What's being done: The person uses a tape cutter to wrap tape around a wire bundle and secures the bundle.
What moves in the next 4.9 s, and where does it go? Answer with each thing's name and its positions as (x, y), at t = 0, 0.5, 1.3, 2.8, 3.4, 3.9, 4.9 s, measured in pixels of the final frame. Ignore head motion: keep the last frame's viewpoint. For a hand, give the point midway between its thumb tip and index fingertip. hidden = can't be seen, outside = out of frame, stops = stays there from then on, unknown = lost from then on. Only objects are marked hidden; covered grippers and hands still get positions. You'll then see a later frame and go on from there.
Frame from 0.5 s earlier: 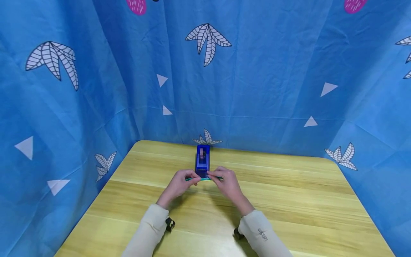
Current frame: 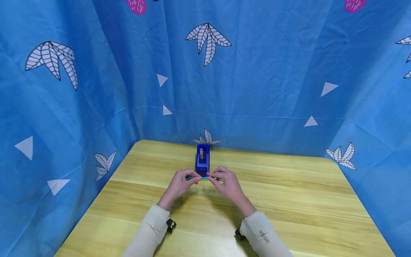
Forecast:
right hand: (209, 176) (209, 176) (210, 183) (209, 181) (209, 181) (212, 181) (219, 178)

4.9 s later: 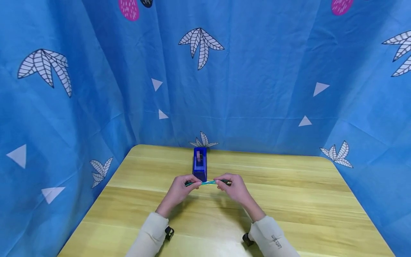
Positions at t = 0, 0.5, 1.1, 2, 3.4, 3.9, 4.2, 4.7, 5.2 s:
green and yellow wire bundle: (208, 183) (209, 181) (213, 181) (215, 184) (214, 191) (215, 193) stops
left hand: (203, 182) (201, 180) (204, 180) (203, 182) (202, 190) stops
right hand: (216, 180) (219, 179) (227, 179) (226, 183) (225, 192) stops

